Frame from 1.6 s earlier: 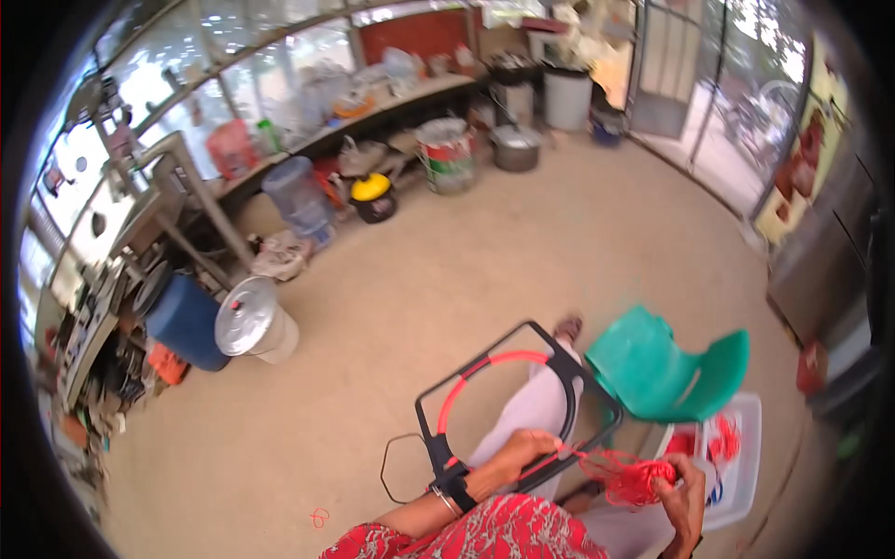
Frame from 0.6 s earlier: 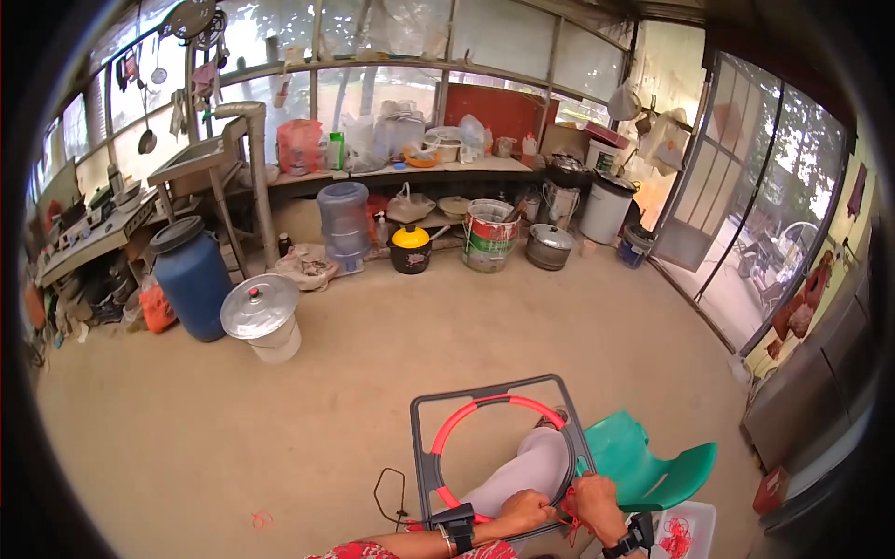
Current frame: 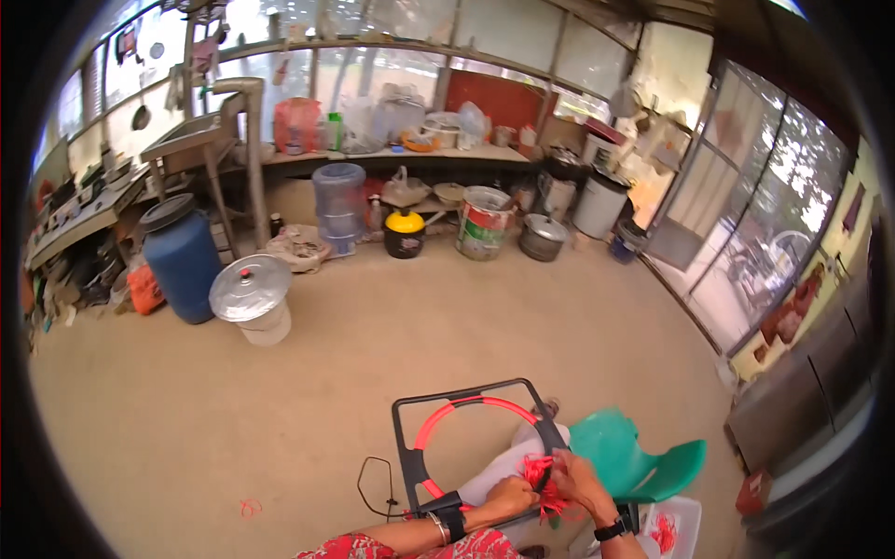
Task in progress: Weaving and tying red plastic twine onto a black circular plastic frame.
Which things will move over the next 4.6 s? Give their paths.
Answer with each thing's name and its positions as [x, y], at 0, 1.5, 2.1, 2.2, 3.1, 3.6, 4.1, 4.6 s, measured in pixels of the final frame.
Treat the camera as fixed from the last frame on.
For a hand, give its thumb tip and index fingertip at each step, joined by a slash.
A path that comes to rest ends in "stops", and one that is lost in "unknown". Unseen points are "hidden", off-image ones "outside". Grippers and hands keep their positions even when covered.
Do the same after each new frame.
black plastic frame with red-wrapped ring: [478, 451] [512, 469] [517, 465] [518, 466] [519, 465] [521, 464] [512, 464] [522, 468]
bundle of red plastic twine: [544, 484] outside outside outside hidden hidden outside outside
left hand: [538, 497]/[529, 500] [535, 494]/[535, 497] [536, 502]/[535, 507] [540, 500]/[538, 505] [540, 501]/[541, 501] [535, 505]/[541, 503] [527, 514]/[535, 508] [533, 498]/[533, 500]
right hand: [552, 472]/[555, 455] outside outside/[657, 558] [599, 534]/[599, 530] [565, 521]/[560, 520] [592, 499]/[585, 505] [672, 485]/[664, 483] outside

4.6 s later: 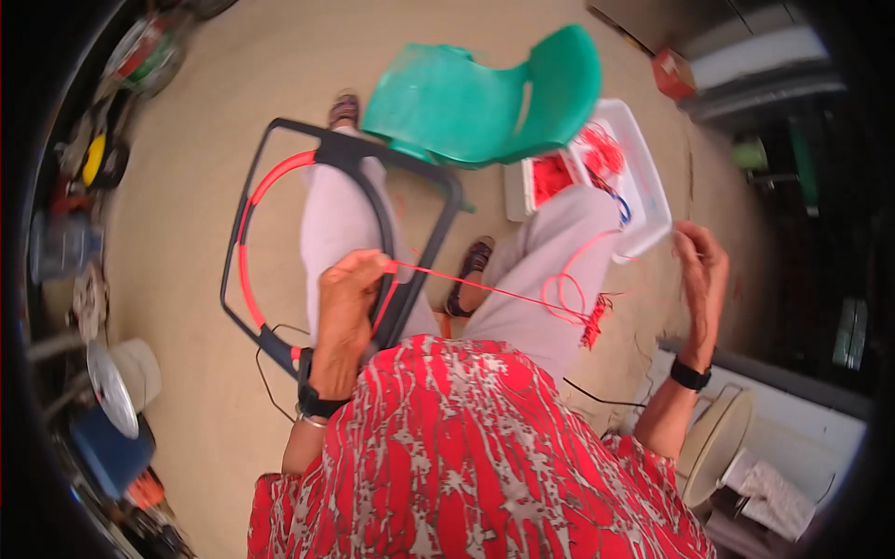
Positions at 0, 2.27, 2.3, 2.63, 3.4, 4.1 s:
black plastic frame with red-wrapped ring: [324, 245] [360, 222] stops
left hand: [382, 258]/[387, 256] [582, 302]/[582, 303] [581, 302]/[583, 303] [581, 298]/[579, 301] [617, 214]/[626, 215] [588, 297]/[596, 290]
right hand: [681, 237]/[679, 228] [607, 339]/[616, 330] [608, 339]/[619, 332] [574, 323]/[586, 311] [570, 323]/[574, 320] [576, 324]/[578, 321]

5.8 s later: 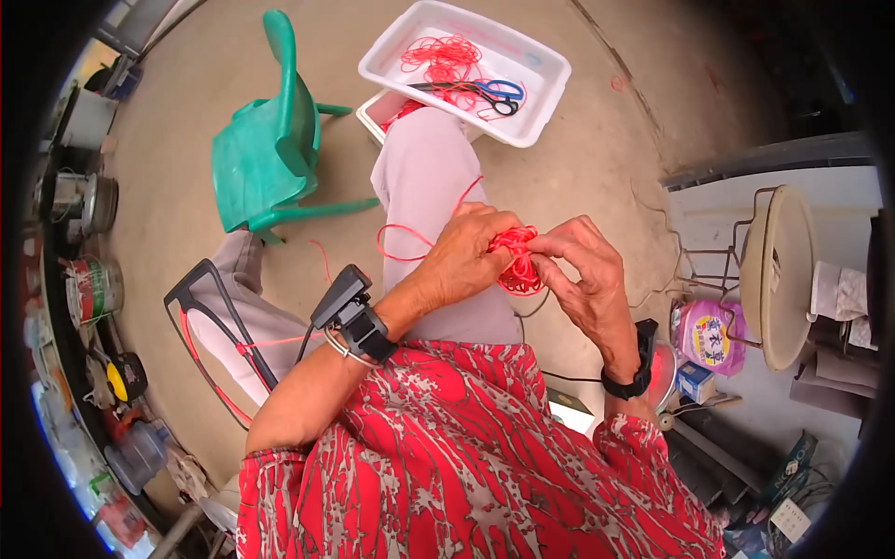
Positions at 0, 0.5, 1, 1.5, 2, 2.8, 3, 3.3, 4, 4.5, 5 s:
bundle of red plastic twine: [519, 260] [521, 261] [524, 252] [522, 240] [522, 260] [528, 215] [526, 219] [523, 228] [519, 177] [517, 196] [542, 209]
left hand: [506, 251]/[516, 239] [503, 248]/[512, 243] [496, 217]/[498, 188] [520, 263]/[513, 249] [507, 254]/[517, 250] [527, 218]/[533, 220] [524, 223]/[531, 226] [543, 234]/[544, 234] [515, 156]/[523, 165] [522, 168]/[526, 181] [532, 190]/[521, 201]
right hand: [541, 259]/[539, 247] [553, 270]/[555, 261] [565, 249]/[565, 242] [549, 254]/[549, 249] [547, 267]/[544, 262] [555, 220]/[553, 218] [552, 228]/[552, 228] [547, 221]/[544, 226] [587, 161]/[577, 127] [539, 210]/[526, 182] [556, 205]/[551, 186]

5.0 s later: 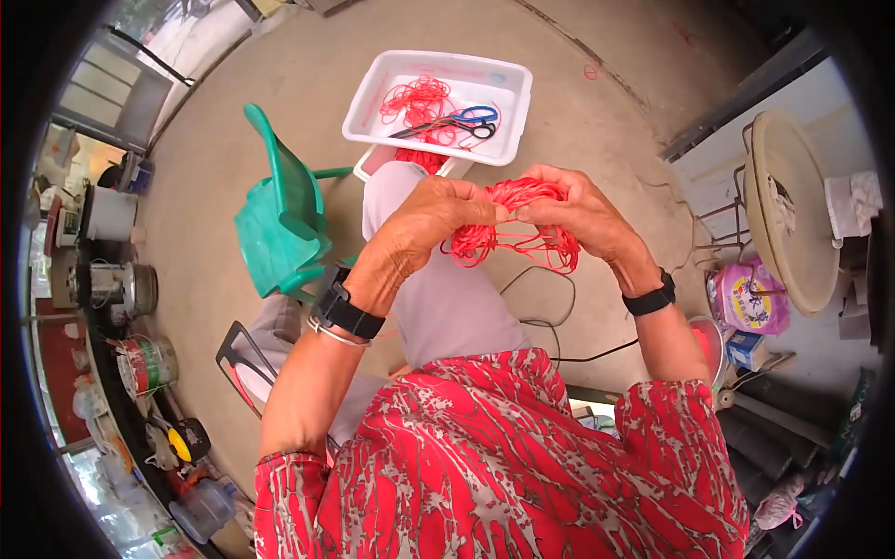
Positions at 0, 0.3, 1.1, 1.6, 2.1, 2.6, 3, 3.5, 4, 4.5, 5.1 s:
bundle of red plastic twine: [515, 221] [514, 214] [496, 230] [494, 237] [508, 228] [511, 229] [498, 232] [490, 206] [496, 207] [496, 214] [518, 215]
left hand: [499, 207]/[495, 218] [492, 200]/[494, 207] [496, 233]/[505, 219] [499, 242]/[505, 229] [489, 238]/[496, 234] [499, 242]/[501, 236] [507, 228]/[503, 231] [481, 192]/[489, 194] [470, 181]/[482, 182] [464, 180]/[484, 179] [490, 214]/[495, 199]
right hand: [524, 214]/[519, 197] [528, 220]/[521, 204] [572, 208]/[570, 185] [510, 236]/[515, 228] [531, 211]/[537, 214] [539, 197]/[536, 205] [527, 197]/[524, 203] [540, 212]/[545, 221] [541, 236]/[545, 244] [537, 243]/[549, 255] [580, 225]/[586, 232]

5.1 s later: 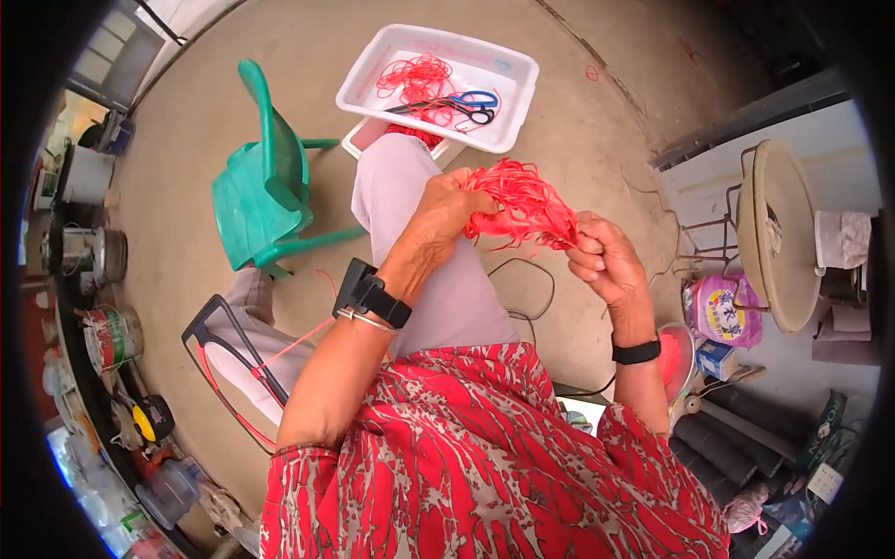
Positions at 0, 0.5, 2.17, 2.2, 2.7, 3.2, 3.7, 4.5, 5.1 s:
bundle of red plastic twine: [520, 205] [527, 202] [515, 201] [515, 204] [529, 197] [529, 218] [526, 232] [510, 225] [532, 159]
left hand: [492, 201]/[498, 186] [500, 186]/[500, 188] [515, 208]/[507, 213] [516, 211]/[506, 213] [512, 228]/[507, 208] [433, 281]/[426, 282] [420, 250]/[425, 258] [469, 236]/[471, 229] [504, 166]/[502, 165]
right hand: [582, 222]/[588, 230] [619, 223]/[626, 231] [542, 224]/[518, 232] [535, 221]/[507, 226] [530, 192]/[505, 189] [543, 195]/[519, 195] [532, 237]/[512, 214] [528, 228]/[514, 192] [546, 155]/[528, 135]

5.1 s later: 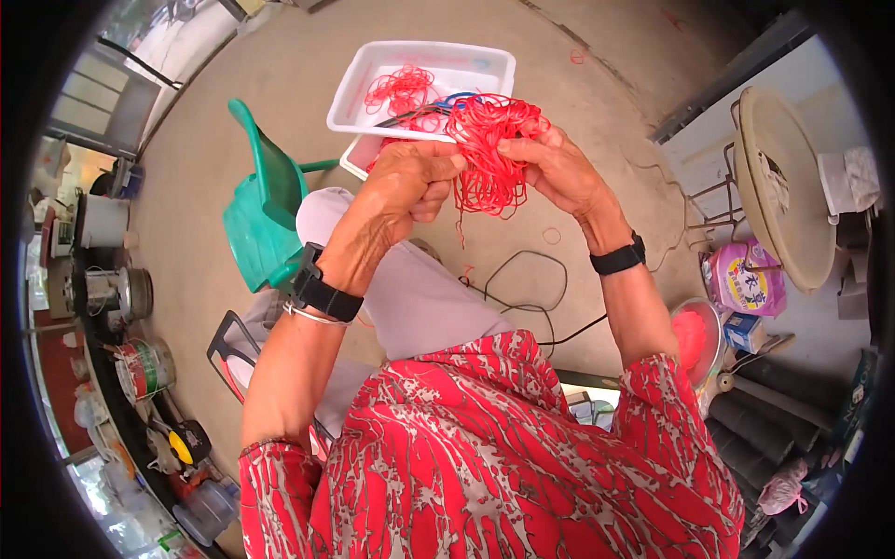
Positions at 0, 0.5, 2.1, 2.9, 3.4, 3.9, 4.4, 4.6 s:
bundle of red plastic twine: [492, 150] [485, 153] [510, 232] [510, 220] [485, 205] [440, 200] [433, 169] [446, 177]
left hand: [464, 161]/[464, 160] [451, 154]/[442, 170] [481, 223]/[478, 227] [447, 196]/[445, 202] [413, 140]/[402, 154] [412, 126]/[406, 148] [415, 123]/[410, 142] [419, 128]/[419, 145]
right hand: [505, 143]/[487, 127] [502, 139]/[491, 135] [511, 214]/[480, 207] [512, 229]/[511, 213] [559, 230]/[551, 220] [554, 270]/[547, 266] [495, 192]/[494, 162] [456, 162]/[449, 134]

